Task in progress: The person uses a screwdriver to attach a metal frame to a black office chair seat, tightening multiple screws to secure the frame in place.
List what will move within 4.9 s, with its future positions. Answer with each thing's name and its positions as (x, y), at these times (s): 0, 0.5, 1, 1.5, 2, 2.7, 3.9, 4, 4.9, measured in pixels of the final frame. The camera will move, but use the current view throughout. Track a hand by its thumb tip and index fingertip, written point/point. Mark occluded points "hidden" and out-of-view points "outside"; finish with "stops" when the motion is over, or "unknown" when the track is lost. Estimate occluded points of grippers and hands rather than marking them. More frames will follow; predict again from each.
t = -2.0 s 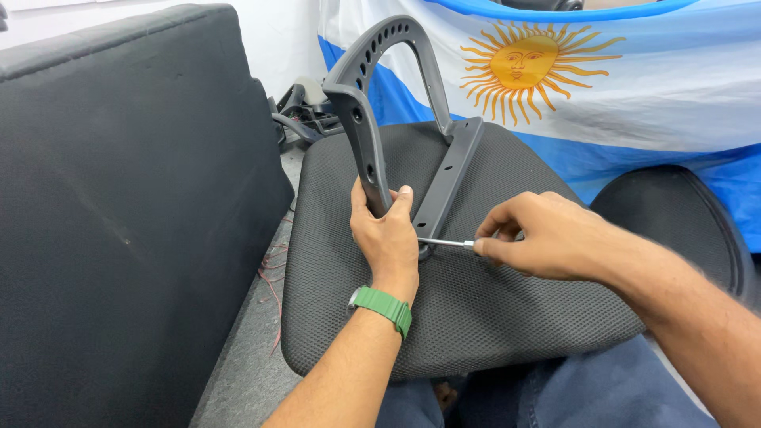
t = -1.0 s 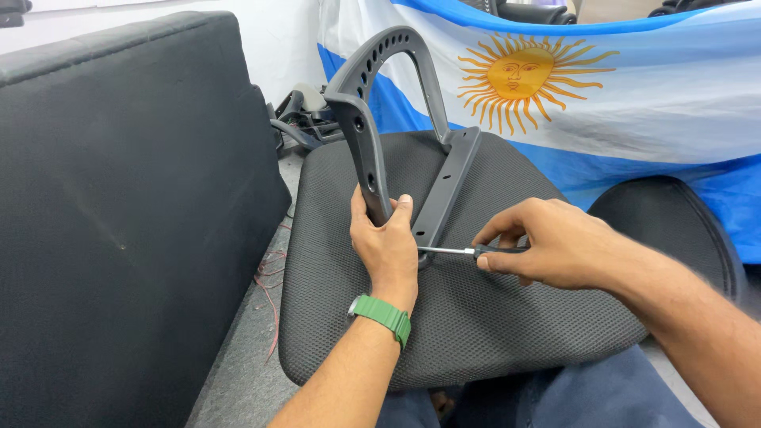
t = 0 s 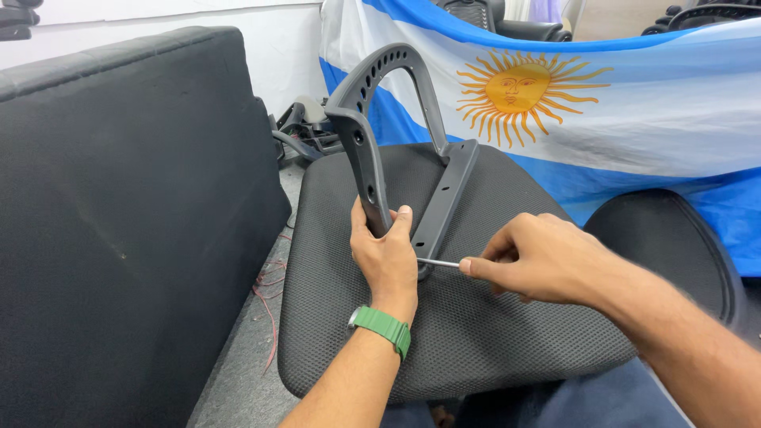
black-handled screwdriver: (471, 266) (477, 262) (474, 262) (479, 267) (485, 270) (451, 248) (437, 247) stops
right hand: (478, 272)/(496, 272) (475, 267)/(490, 269) (487, 264)/(498, 267) (478, 267)/(481, 253) (486, 297)/(481, 260) (417, 247)/(415, 256) stops

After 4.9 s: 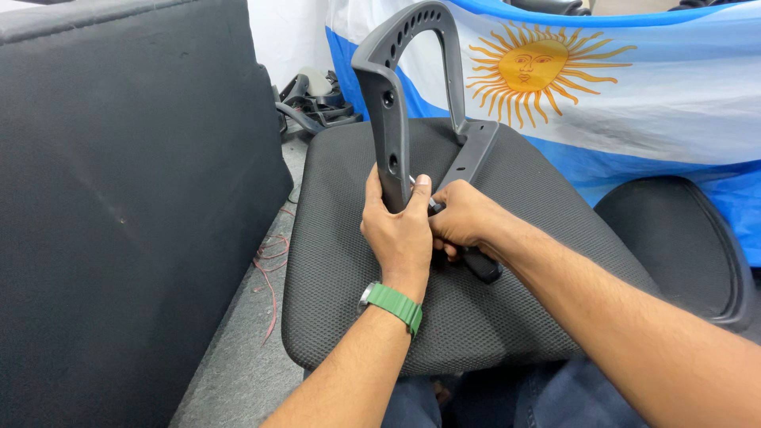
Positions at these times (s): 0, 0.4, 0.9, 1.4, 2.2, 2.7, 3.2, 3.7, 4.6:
black-handled screwdriver: (449, 225) (449, 224) (449, 224) (448, 222) (449, 224) (449, 224) (452, 222) (449, 224) (467, 214)
right hand: (421, 226)/(425, 235) (422, 228)/(425, 235) (423, 227)/(426, 234) (425, 227)/(427, 234) (425, 229)/(431, 236) (424, 230)/(430, 236) (423, 226)/(427, 236) (424, 228)/(430, 235) (431, 215)/(444, 225)

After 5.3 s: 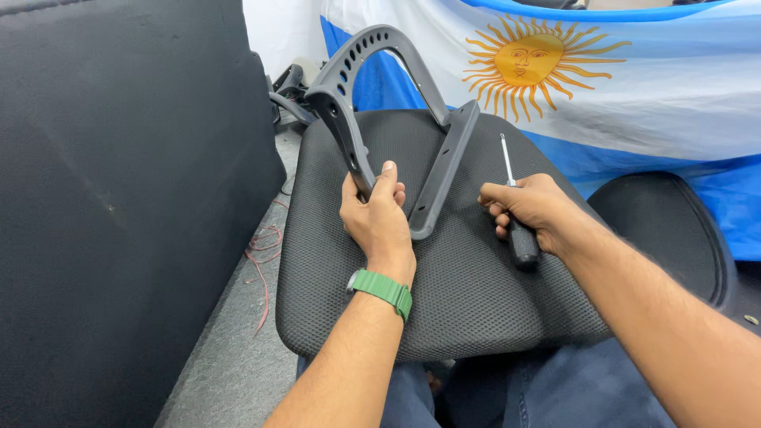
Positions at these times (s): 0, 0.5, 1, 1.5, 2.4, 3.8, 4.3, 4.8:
gray chair armrest frame: (339, 113) (331, 124) (334, 127) (334, 128) (336, 132) (386, 187) (381, 176) (355, 182)
black-handled screwdriver: (516, 204) (510, 202) (511, 196) (513, 192) (523, 198) (535, 207) (536, 202) (526, 197)
left hand: (389, 166)/(378, 161) (377, 168)/(375, 169) (378, 168)/(377, 168) (376, 170)/(379, 172) (375, 169)/(378, 172) (484, 185)/(489, 175) (454, 168)/(455, 168) (425, 213)/(430, 194)
right hand: (482, 196)/(487, 205) (477, 193)/(486, 202) (478, 186)/(488, 195) (482, 183)/(491, 193) (501, 185)/(497, 192) (516, 168)/(516, 190) (514, 166)/(513, 189) (501, 164)/(497, 189)

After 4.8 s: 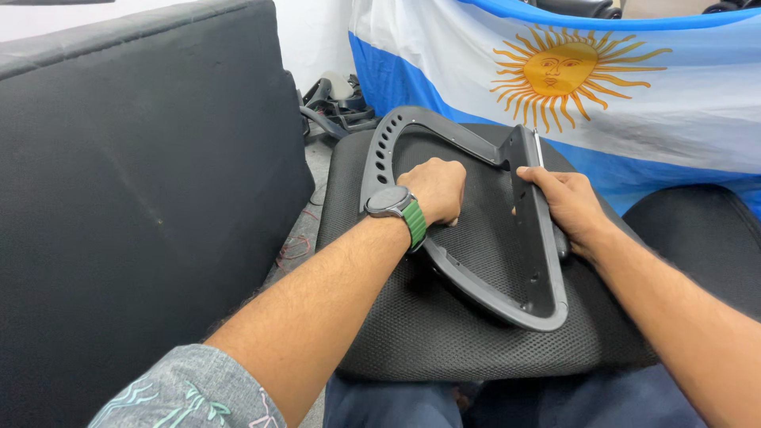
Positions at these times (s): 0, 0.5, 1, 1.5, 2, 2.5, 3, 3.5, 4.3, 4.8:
gray chair armrest frame: (375, 190) (394, 205) (399, 203) (398, 205) (408, 220) (403, 230) (404, 231) (405, 233) (401, 228) (396, 221)
black-handled screwdriver: (549, 202) (554, 188) (562, 180) (567, 192) (573, 169) (566, 156) (483, 242) (492, 242) (475, 229) (457, 227)
left hand: (445, 220)/(450, 201) (391, 179)/(361, 177) (383, 181)/(370, 179) (400, 188)/(381, 196) (397, 174)/(390, 190) (381, 180)/(384, 192) (386, 182)/(382, 189) (388, 185)/(379, 191) (383, 183)/(366, 185) (369, 171)/(369, 176)
right hand: (522, 170)/(519, 195) (527, 161)/(522, 190) (524, 160)/(534, 174) (533, 181)/(544, 176) (538, 165)/(541, 161) (567, 130)/(544, 135) (464, 210)/(449, 230) (466, 204)/(449, 229) (462, 203)/(440, 230) (453, 193)/(420, 216)

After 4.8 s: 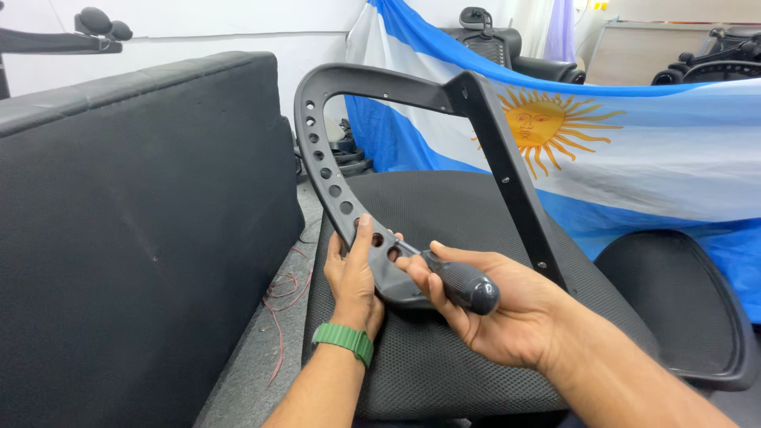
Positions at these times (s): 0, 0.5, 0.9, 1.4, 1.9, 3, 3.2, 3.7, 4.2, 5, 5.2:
gray chair armrest frame: (390, 264) (393, 265) (396, 269) (400, 262) (419, 236) (437, 282) (436, 284) (436, 286) (433, 288) stops
black-handled screwdriver: (446, 272) (455, 257) (464, 258) (475, 268) (496, 222) (521, 195) (503, 188) (489, 198) (482, 196) (473, 197) (475, 195)
left hand: (366, 218)/(366, 222) (363, 215)/(365, 220) (377, 222)/(363, 222) (377, 212)/(372, 220) (379, 206)/(379, 212) (406, 243)/(404, 259) (408, 248)/(409, 267) (421, 259)/(404, 272) (418, 260)/(402, 274) stops
right hand: (442, 242)/(413, 262) (444, 229)/(424, 247) (445, 232)/(427, 256) (452, 238)/(433, 263) (477, 194)/(481, 216) (538, 169)/(542, 158) (518, 174)/(529, 157) (501, 180)/(514, 160) (493, 180)/(490, 164) (468, 206)/(469, 179) (472, 204)/(470, 173)

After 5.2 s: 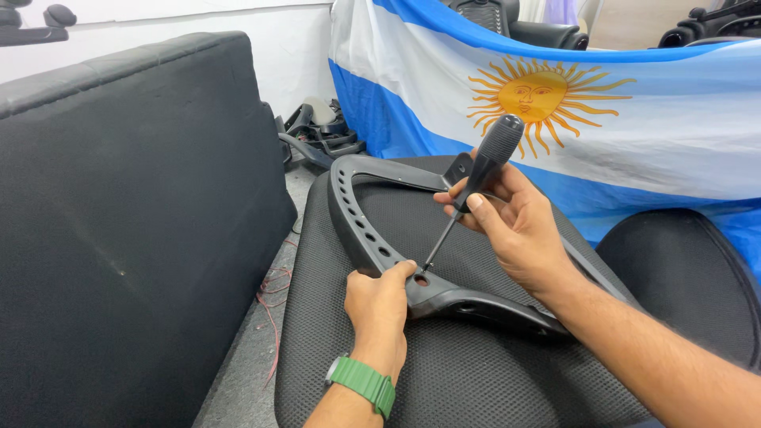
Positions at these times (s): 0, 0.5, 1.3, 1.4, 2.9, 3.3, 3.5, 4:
black-handled screwdriver: (473, 187) (477, 188) (473, 192) (468, 191) (462, 199) (460, 199) (459, 199) (467, 197)
left hand: (408, 262)/(392, 268) (405, 257)/(380, 266) (424, 244)/(433, 225) (426, 246)/(441, 228) (440, 255)/(440, 242) stops
right hand: (470, 197)/(468, 160) (463, 201)/(472, 157) (456, 216)/(464, 183) (456, 218)/(457, 186) (448, 221)/(449, 184) (457, 218)/(453, 178) (458, 221)/(452, 177) (462, 208)/(462, 169)

